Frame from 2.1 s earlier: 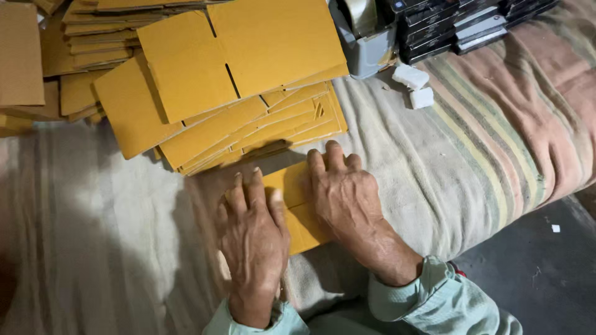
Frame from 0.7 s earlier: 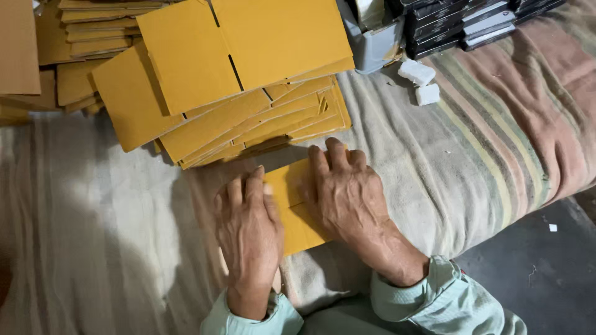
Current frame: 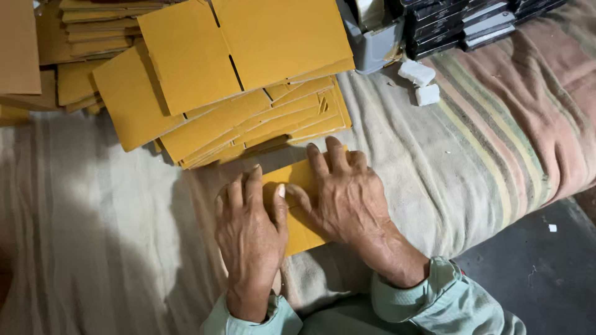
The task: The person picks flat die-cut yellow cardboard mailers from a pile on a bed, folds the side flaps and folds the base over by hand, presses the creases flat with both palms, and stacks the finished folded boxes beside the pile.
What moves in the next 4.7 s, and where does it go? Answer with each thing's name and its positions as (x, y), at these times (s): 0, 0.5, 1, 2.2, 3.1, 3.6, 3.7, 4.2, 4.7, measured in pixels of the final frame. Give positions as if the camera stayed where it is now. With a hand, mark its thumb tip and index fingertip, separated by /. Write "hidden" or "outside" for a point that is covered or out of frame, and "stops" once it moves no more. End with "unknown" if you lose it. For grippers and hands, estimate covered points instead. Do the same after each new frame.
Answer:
right hand: (298, 186)/(317, 143) (329, 181)/(319, 142) (303, 189)/(317, 147) (326, 179)/(322, 140) (317, 181)/(316, 146) (300, 186)/(318, 143) (324, 182)/(318, 145) (318, 186)/(319, 145) (325, 177)/(318, 142)

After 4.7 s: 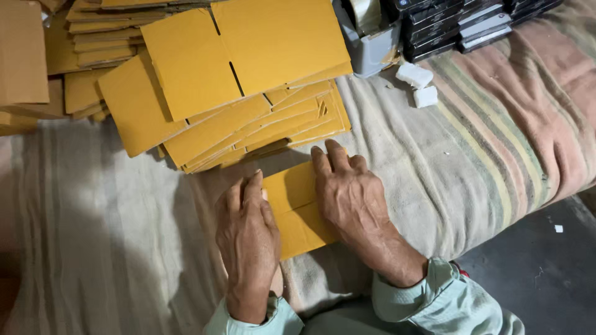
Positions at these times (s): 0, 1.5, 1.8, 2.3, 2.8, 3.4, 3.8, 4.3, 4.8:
left hand: (268, 197)/(258, 173) (266, 198)/(256, 173) (271, 195)/(257, 173) (281, 196)/(262, 170) (279, 193)/(256, 172) (278, 195)/(265, 168) (267, 195)/(231, 171) (262, 223)/(242, 184) (257, 229)/(255, 203)
right hand: (325, 180)/(319, 145) (329, 183)/(321, 143) (328, 181)/(320, 145) (306, 187)/(309, 151) (303, 181)/(310, 151) (282, 212)/(279, 171) (325, 189)/(332, 143) (351, 196)/(340, 158) (351, 236)/(322, 192)

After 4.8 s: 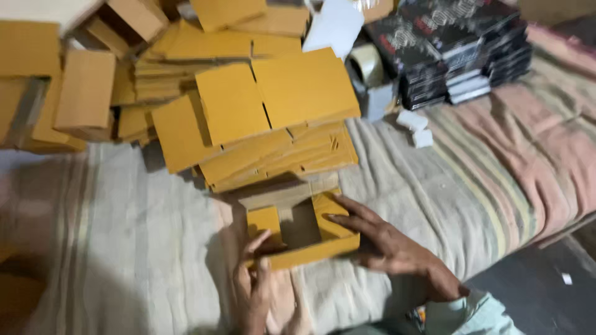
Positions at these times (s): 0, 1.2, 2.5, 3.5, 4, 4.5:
left hand: (268, 252)/(266, 229) (267, 246)/(252, 212) (265, 246)/(248, 218) (293, 212)/(280, 194) (281, 212)/(269, 196) (275, 202)/(270, 207)
right hand: (357, 263)/(330, 219) (284, 236)/(297, 194) (280, 217)/(291, 207) (312, 204)/(319, 179) (301, 206)/(315, 182) (282, 207)/(290, 201)

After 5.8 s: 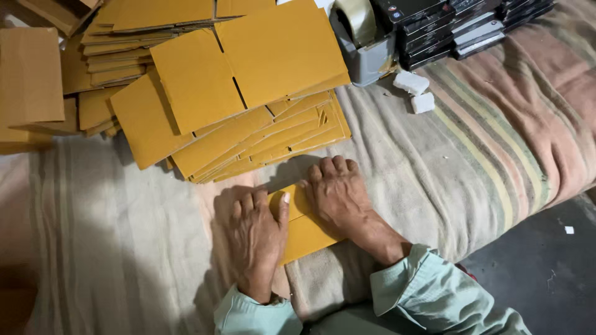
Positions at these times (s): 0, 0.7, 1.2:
left hand: (286, 196)/(266, 198) (285, 199)/(272, 182) (276, 198)/(272, 195)
right hand: (303, 185)/(316, 177) (289, 197)/(303, 182) (280, 196)/(290, 192)

